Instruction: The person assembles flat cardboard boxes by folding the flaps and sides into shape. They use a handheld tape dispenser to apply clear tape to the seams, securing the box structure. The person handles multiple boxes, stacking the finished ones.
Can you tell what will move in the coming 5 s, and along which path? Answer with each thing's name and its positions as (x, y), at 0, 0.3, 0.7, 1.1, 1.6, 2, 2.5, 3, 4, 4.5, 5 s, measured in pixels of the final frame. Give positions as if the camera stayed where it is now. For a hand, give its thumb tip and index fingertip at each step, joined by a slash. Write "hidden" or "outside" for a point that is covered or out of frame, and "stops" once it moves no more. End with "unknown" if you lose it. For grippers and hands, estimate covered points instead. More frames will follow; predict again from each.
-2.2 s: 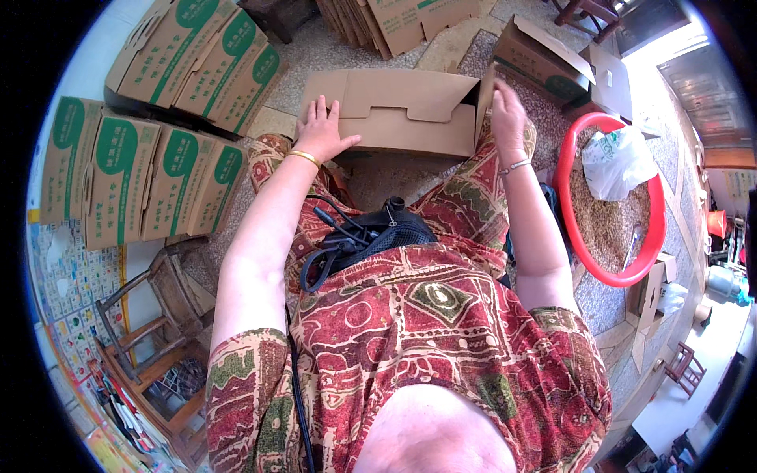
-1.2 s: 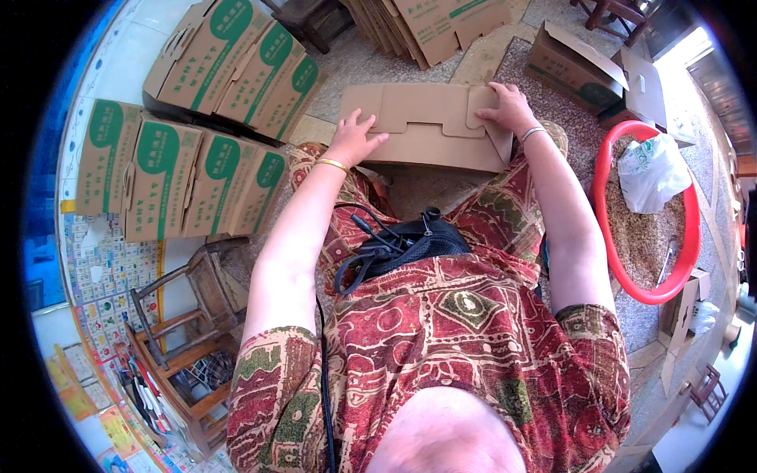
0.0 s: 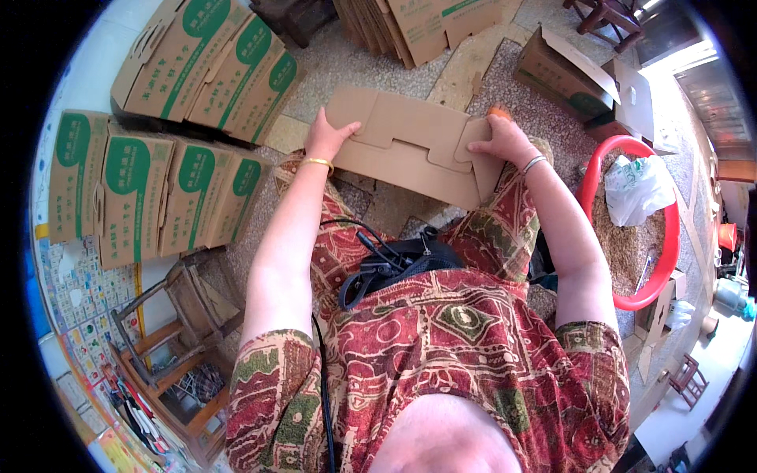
brown cardboard box with green print: (410, 145) (400, 150) (378, 157) (348, 152) (342, 159) (355, 177) (368, 165) (396, 142) (388, 137) (382, 134) (394, 175)
blue and orange tape dispenser with yellowish roll: hidden hidden hidden (529, 231) (488, 241) (490, 261) (499, 252) (527, 220) (529, 234) (483, 240) (449, 264)
left hand: (356, 125)/(331, 111) (345, 128)/(322, 118) (315, 135)/(289, 129) (291, 133)/(271, 127) (283, 136)/(260, 130) (295, 146)/(266, 136) (307, 146)/(277, 137) (338, 126)/(306, 118) (347, 141)/(315, 120) (335, 134)/(322, 119) (402, 219)/(398, 200)
right hand: (472, 149)/(490, 126) (462, 149)/(480, 126) (433, 152)/(453, 127) (546, 141)/(544, 127) (475, 255)/(483, 245) (470, 240)/(482, 240) (483, 243)/(490, 246) (522, 224)/(517, 228) (609, 193)/(546, 155) (567, 228)/(489, 173) (512, 286)/(452, 230)

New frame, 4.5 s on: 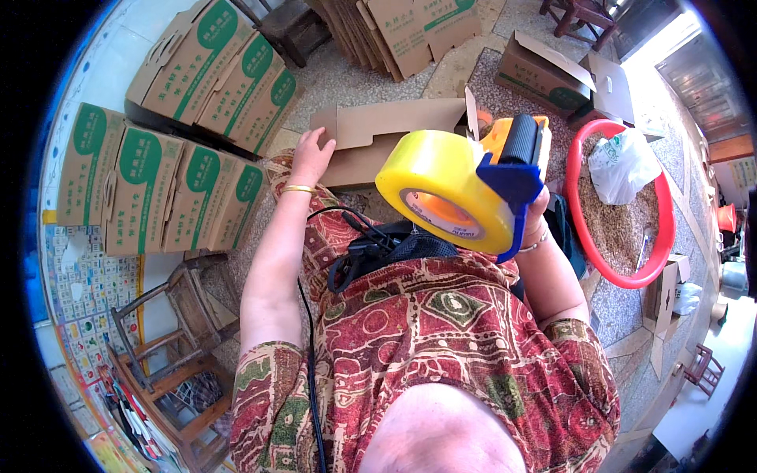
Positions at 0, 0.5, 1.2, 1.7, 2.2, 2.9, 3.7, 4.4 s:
blue and orange tape dispenser with yellowish roll: (467, 189) (439, 214) (436, 200) (453, 189) (456, 190) (439, 148) (476, 156) (446, 177)
left hand: (333, 141)/(321, 129) (396, 182)/(391, 171) (408, 189)/(417, 165) (418, 159)/(426, 143) (437, 206)/(435, 140) (403, 160)/(375, 108) (383, 143)/(395, 129) (378, 146)/(379, 147)
right hand: (546, 185)/(471, 152) (501, 236)/(442, 201) (485, 190)/(437, 187) (506, 169)/(457, 156) (511, 147)/(456, 142) (485, 206)/(476, 133) (486, 190)/(521, 132) (472, 200)/(495, 142)

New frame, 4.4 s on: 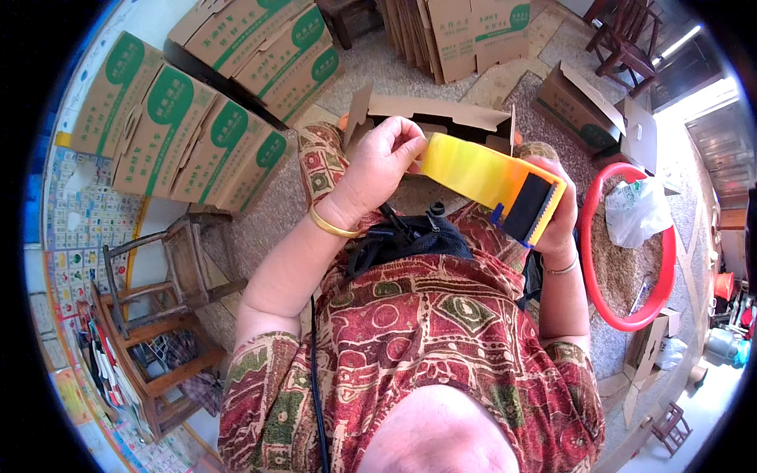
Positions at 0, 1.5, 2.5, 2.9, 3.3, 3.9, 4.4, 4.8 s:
blue and orange tape dispenser with yellowish roll: (491, 183) (476, 163) (508, 161) (495, 177) (476, 207) (496, 177) (532, 161) (541, 144)
left hand: (423, 138)/(423, 140) (351, 15)/(329, 13) (249, 75)/(256, 80) (223, 78)/(225, 86) (211, 73)/(214, 76) (198, 76)/(198, 82) (274, 79)/(278, 78) (312, 85)/(316, 86)
right hand: (502, 213)/(538, 162) (470, 226)/(461, 160) (526, 184)/(536, 126) (518, 208)/(524, 131) (508, 244)/(502, 156) (513, 209)/(515, 137) (548, 183)/(554, 119) (558, 155)/(556, 98)

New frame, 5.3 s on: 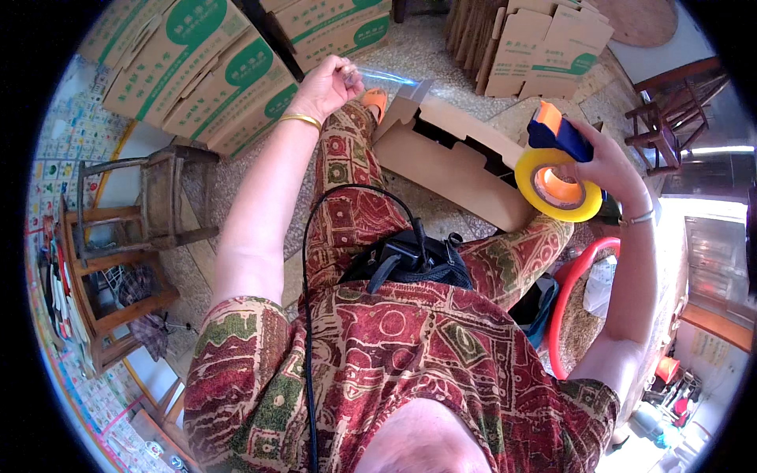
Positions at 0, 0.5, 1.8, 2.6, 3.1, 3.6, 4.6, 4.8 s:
brown cardboard box with green print: (455, 156) (455, 156) (455, 156) (455, 156) (440, 153) (450, 148) (459, 147) (463, 152)
blue and orange tape dispenser with yellowish roll: (558, 168) (535, 175) (529, 197) (525, 201) (523, 204) (518, 197) (529, 198) (550, 221)
left hand: (347, 59)/(338, 69) (350, 75)/(342, 81) (372, 99)/(366, 100) (364, 101)/(360, 101) (390, 111)/(391, 111) (415, 114)/(404, 85) (427, 149)/(426, 104) (426, 146)/(425, 102)
right hand: (567, 169)/(565, 125) (532, 168)/(528, 137) (524, 186)/(526, 163) (519, 188)/(522, 168) (517, 190)/(522, 171) (513, 185)/(519, 167) (525, 198)/(532, 165) (550, 223)/(559, 183)

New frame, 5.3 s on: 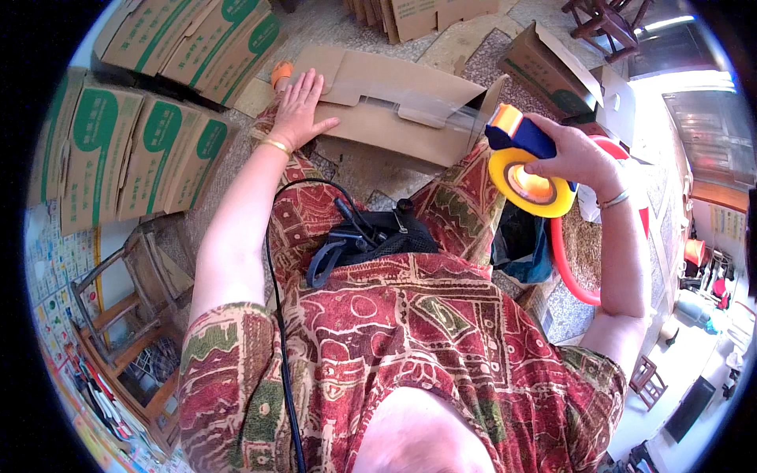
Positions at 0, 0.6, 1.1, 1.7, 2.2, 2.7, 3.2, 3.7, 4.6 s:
brown cardboard box with green print: (390, 106) (388, 97) (375, 86) (372, 84) (370, 78) (365, 74) (362, 76) (364, 76) (361, 81)
blue and orange tape dispenser with yellowish roll: (526, 163) (527, 147) (520, 145) (517, 134) (517, 115) (502, 114) (485, 132) (465, 135) (463, 135)
left hand: (336, 117)/(321, 73) (343, 89)/(329, 51) (423, 152)/(441, 145) (426, 155)/(437, 116) (419, 130)/(437, 105) (408, 129)/(427, 99) (406, 133)/(427, 101) (394, 131)/(410, 110) (407, 114)/(396, 71)
right hand: (528, 167)/(528, 120) (531, 147)/(529, 100) (518, 144)/(518, 100) (511, 129)/(513, 96) (513, 110)/(514, 74) (493, 108)/(497, 81) (480, 132)/(485, 105) (471, 145)/(476, 101) (470, 147)/(473, 105)

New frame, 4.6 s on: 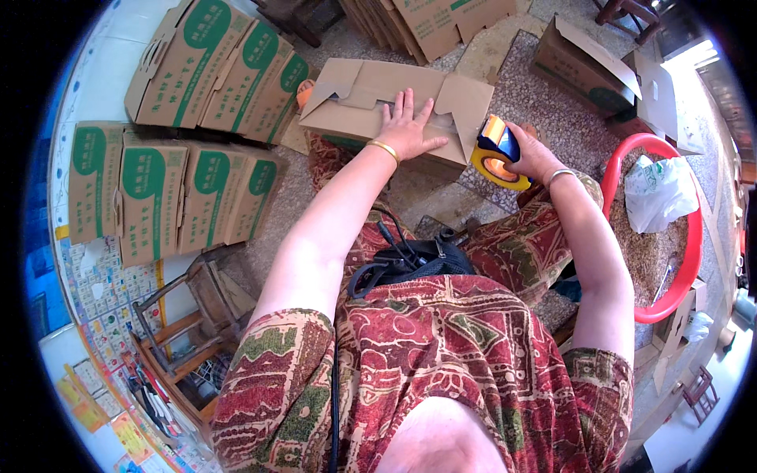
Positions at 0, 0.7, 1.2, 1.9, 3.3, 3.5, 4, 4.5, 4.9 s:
brown cardboard box with green print: (397, 114) (398, 105) (391, 105) (378, 109) (376, 111) (378, 110) (380, 105) stops
blue and orange tape dispenser with yellowish roll: (500, 154) (497, 148) (492, 148) (462, 166) (450, 161) (452, 160) (444, 162) stops
left hand: (444, 141)/(427, 99) (474, 171)/(472, 116) (459, 156)/(462, 117) (427, 153)/(429, 118) (422, 168)/(422, 131) (422, 169)/(417, 121) (407, 158)/(404, 120) (405, 165)/(391, 134) (403, 160)/(388, 132)
right hand: (509, 165)/(505, 122) (501, 160)/(502, 118) (493, 161)/(499, 128) (467, 179)/(480, 154) (449, 182)/(464, 155) (449, 180)/(465, 153) (441, 180)/(455, 152) (444, 188)/(458, 160) (441, 189)/(454, 161)

